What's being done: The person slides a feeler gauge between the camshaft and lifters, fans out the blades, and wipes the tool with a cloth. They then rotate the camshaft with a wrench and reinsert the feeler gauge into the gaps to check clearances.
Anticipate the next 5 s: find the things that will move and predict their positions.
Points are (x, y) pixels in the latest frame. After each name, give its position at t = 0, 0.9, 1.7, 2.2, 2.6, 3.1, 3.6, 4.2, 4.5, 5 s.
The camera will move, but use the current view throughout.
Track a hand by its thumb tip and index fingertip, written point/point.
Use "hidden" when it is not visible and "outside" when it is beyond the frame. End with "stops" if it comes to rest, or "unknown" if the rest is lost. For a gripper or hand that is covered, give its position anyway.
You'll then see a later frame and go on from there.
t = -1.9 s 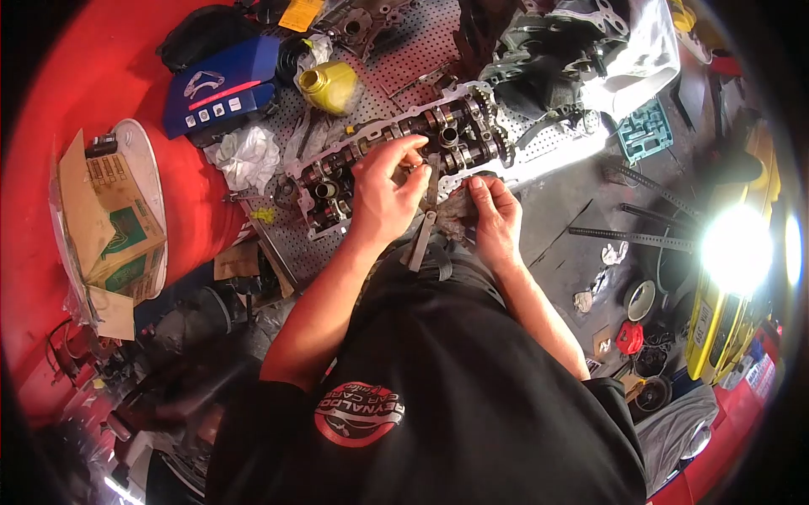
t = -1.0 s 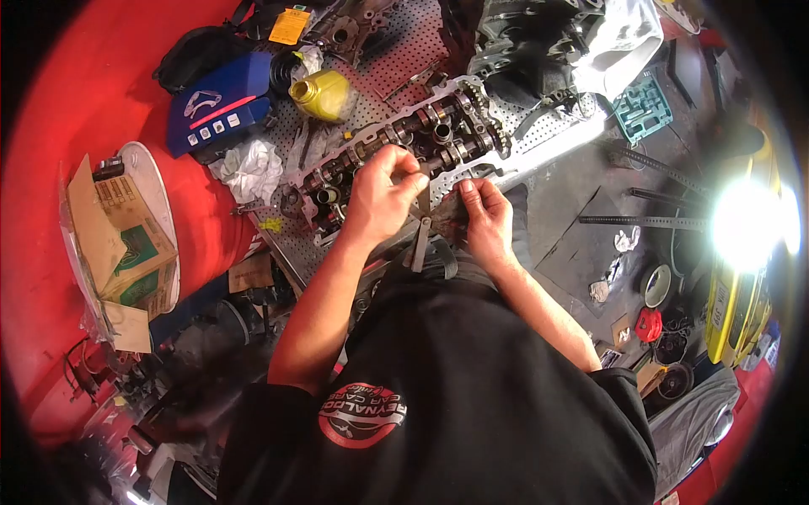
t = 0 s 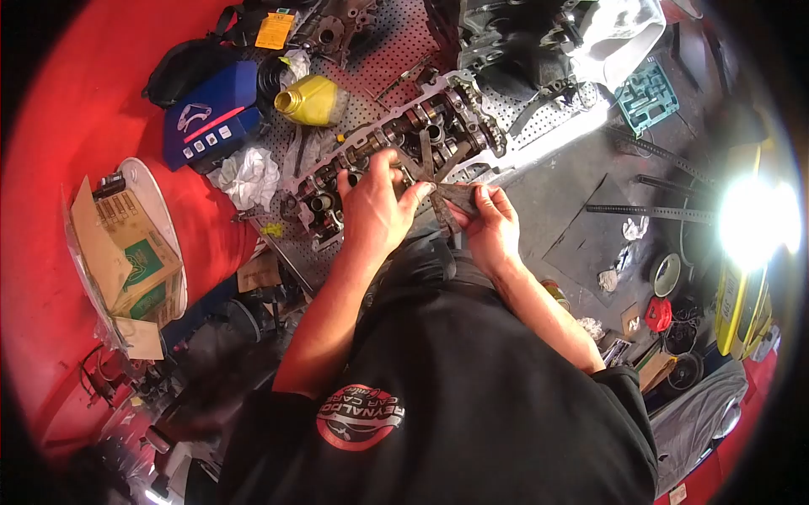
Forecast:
steel feeler gauge set: (436, 189) (422, 170) (423, 194) (437, 197) (437, 201) (432, 195) (428, 185) (385, 137) (402, 123) (416, 114)
left hand: (427, 188)/(388, 138) (437, 184)/(388, 130) (421, 208)/(398, 156) (423, 220)/(422, 182) (438, 218)/(423, 185) (439, 218)/(428, 178) (435, 200)/(417, 182) (378, 150)/(387, 141) (392, 140)/(393, 141) (406, 146)/(401, 145)
right hand: (484, 189)/(474, 189) (461, 193)/(450, 186) (461, 188)/(454, 196) (459, 184)/(455, 192) (448, 201)/(439, 199) (445, 193)/(433, 187) (448, 162)/(439, 175) (479, 197)/(473, 201) (510, 199)/(504, 203) (510, 186)/(505, 191)

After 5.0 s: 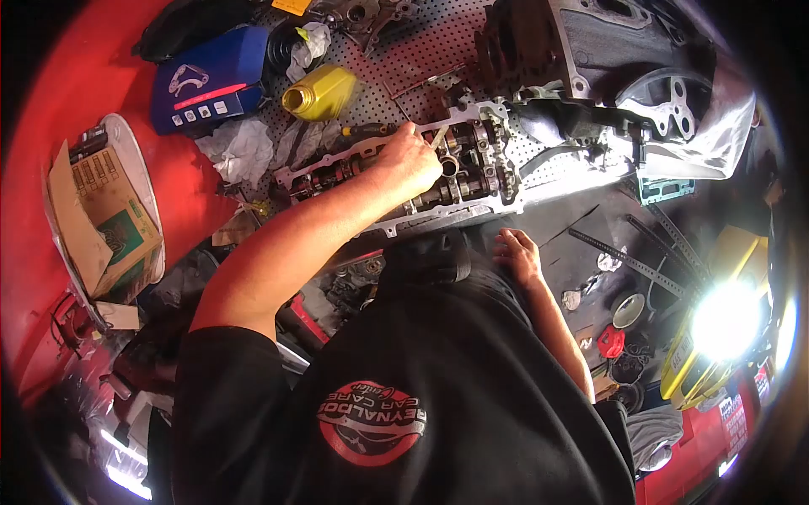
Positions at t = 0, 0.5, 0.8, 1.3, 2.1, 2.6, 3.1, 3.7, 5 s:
steel feeler gauge set: (436, 141) (436, 141) (438, 143) (420, 128) (428, 138) (438, 151) (436, 148) (422, 149) (409, 148)
left hand: (417, 174)/(412, 170) (420, 171)/(412, 170) (425, 171)/(416, 168) (398, 154)/(409, 154) (406, 158)/(418, 163) (415, 162)/(433, 165) (411, 152)/(435, 155) (400, 148)/(423, 149) (393, 143)/(401, 132)
right hand: (507, 230)/(501, 231) (512, 232)/(506, 232) (514, 233)/(508, 234) (516, 234)/(510, 233) (518, 244)/(514, 244) (512, 276)/(510, 272) (509, 288)/(506, 283) (518, 296)/(517, 292) (518, 342)/(517, 339)

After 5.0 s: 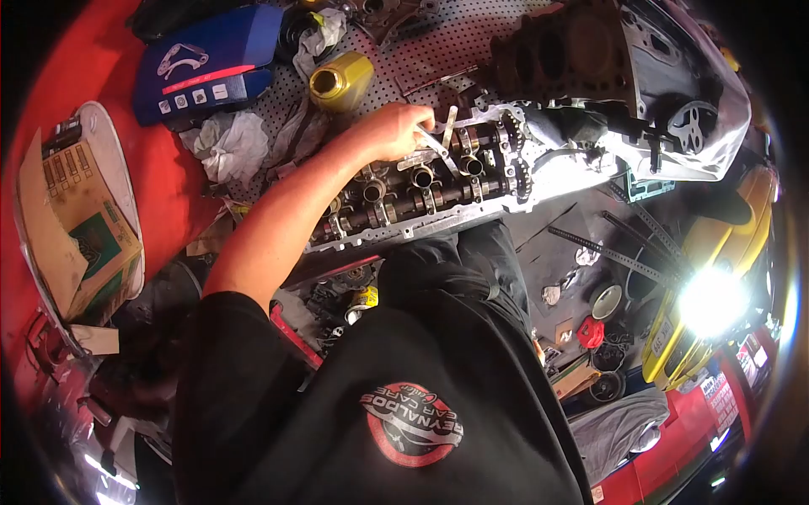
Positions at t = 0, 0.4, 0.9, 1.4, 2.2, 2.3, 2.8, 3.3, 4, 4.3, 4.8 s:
steel feeler gauge set: (435, 145) (438, 146) (441, 151) (431, 103) (492, 132) (491, 132) (500, 137) (502, 109) (514, 128) (517, 125) (501, 144)
left hand: (418, 139)/(426, 128) (432, 138)/(432, 133) (434, 145)/(435, 137) (416, 88)/(419, 80) (485, 122)/(487, 119) (484, 122)/(485, 119) (489, 134)/(491, 135) (504, 75)/(507, 74) (505, 120)/(505, 121) (510, 124)/(509, 125) (497, 147)/(494, 142)
right hand: (521, 337)/(519, 334) (519, 337)/(518, 334) (514, 335)/(513, 331) (506, 336)/(505, 329) (549, 290)/(544, 287) (551, 287)/(546, 286) (551, 271)/(546, 270) (561, 277)/(556, 277) (557, 269)/(552, 268) (558, 262)/(553, 262) (550, 181)/(563, 158)

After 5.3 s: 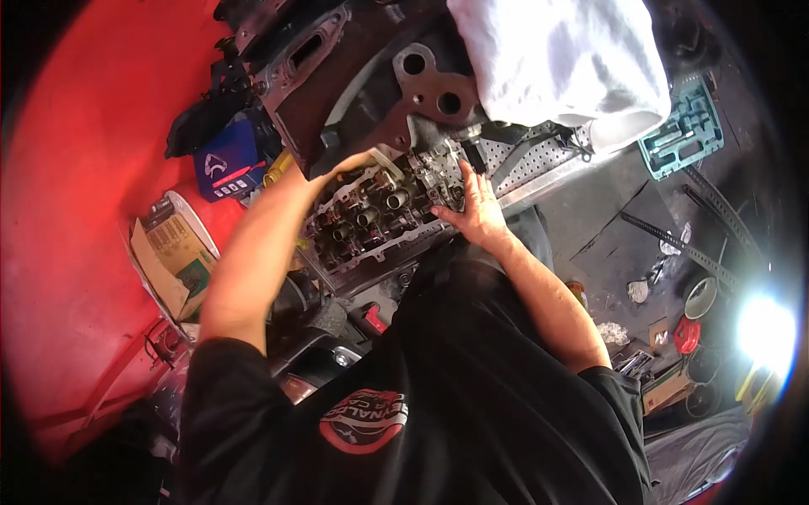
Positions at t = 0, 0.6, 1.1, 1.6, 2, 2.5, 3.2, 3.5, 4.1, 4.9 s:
steel feeler gauge set: (383, 162) (380, 255) (372, 293) (397, 339) (433, 338) (472, 360) (362, 302) (346, 268) (339, 265) (329, 260)
long steel wrench: hidden hidden hidden hidden hidden hidden hidden (311, 183) (301, 191) (287, 203)
left hand: (393, 144)/(393, 134) (355, 276)/(363, 277) (361, 313)/(365, 312) (392, 341)/(397, 346) (427, 351)/(432, 359) (467, 369)/(473, 371) (353, 310)/(363, 316) (338, 281)/(347, 283) (296, 196)/(300, 194) (270, 218)/(273, 215)
right hand: (438, 212)/(468, 162) (438, 207)/(464, 160) (479, 292)/(496, 275) (530, 296)/(521, 291) (576, 275)/(567, 277) (596, 264)/(598, 258) (576, 265)/(585, 259) (546, 281)/(556, 276) (533, 312)/(540, 308) (509, 315)/(517, 306)

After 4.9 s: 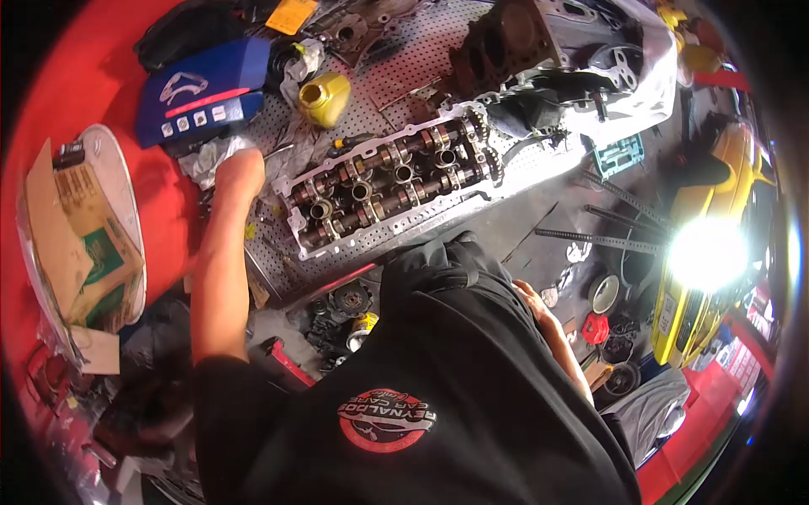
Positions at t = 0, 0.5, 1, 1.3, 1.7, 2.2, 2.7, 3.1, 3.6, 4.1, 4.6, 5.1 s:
long steel wrench: (278, 151) (383, 184) (528, 245) hidden hidden hidden (470, 197) (494, 214) (490, 206) (491, 204) (491, 210) (506, 207)
left hand: (250, 166)/(249, 165) (428, 284)/(423, 270) (501, 276)/(500, 265) (510, 205)/(509, 204) (506, 155)/(500, 151) (509, 169)/(499, 153) (529, 203)/(515, 223) (511, 254)/(501, 250) (510, 248)/(501, 249) (512, 248)/(501, 250) (509, 246)/(504, 246) (515, 244)/(515, 251)
right hand: (515, 288)/(510, 285) (461, 267)/(442, 247) (512, 218)/(520, 178) (503, 177)/(504, 164) (501, 162)/(497, 154) (501, 156)/(489, 149) (503, 157)/(485, 159) (506, 158)/(493, 153) (510, 161)/(500, 157) (505, 159)/(492, 164) stops

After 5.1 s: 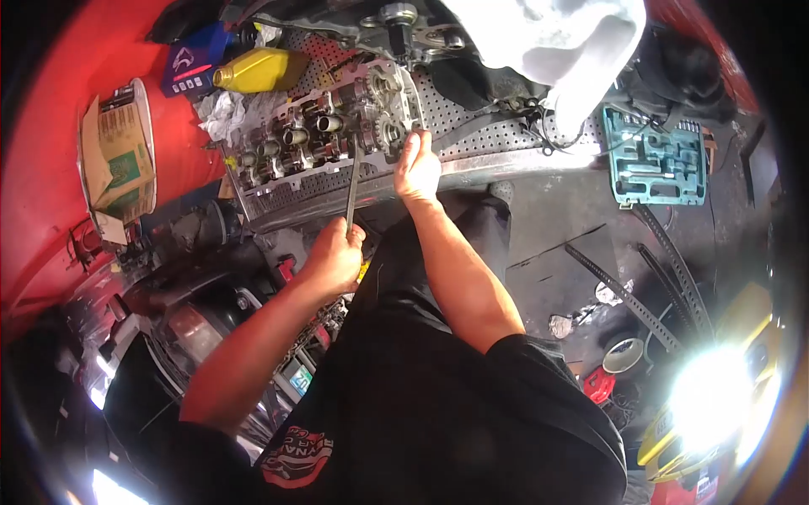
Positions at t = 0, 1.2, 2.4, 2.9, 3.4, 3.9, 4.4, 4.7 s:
long steel wrench: (353, 189) (352, 192) (353, 185) (354, 184) (359, 186) (346, 178) (352, 183) (338, 176)
left hand: (358, 236)/(360, 243) (354, 239)/(347, 227) (355, 230)/(344, 234) (358, 228)/(347, 234) (363, 233)/(355, 236) (350, 237)/(348, 245) (354, 242)/(348, 239) (340, 226)/(338, 237)

